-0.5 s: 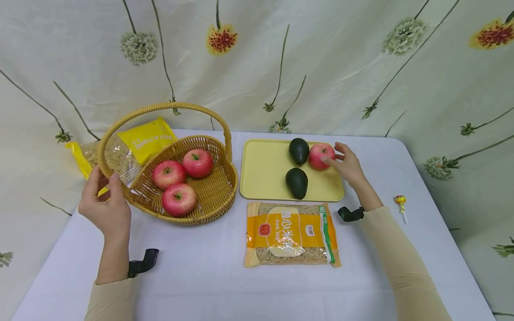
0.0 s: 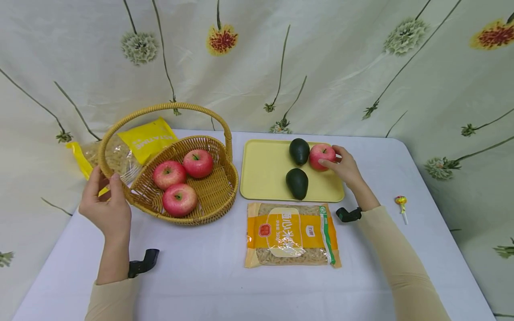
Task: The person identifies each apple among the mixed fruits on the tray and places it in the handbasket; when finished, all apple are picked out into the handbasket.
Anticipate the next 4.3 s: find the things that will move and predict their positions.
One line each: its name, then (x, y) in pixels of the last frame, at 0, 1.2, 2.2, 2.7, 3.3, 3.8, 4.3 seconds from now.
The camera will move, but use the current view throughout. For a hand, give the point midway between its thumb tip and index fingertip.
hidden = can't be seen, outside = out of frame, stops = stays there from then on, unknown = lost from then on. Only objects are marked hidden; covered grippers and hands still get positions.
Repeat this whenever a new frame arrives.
red apple: (322, 156) (325, 157) (313, 165) (272, 172) (217, 172) (206, 180) (204, 183)
right hand: (317, 153) (319, 153) (308, 162) (265, 171) (210, 169) (197, 177) (198, 182)

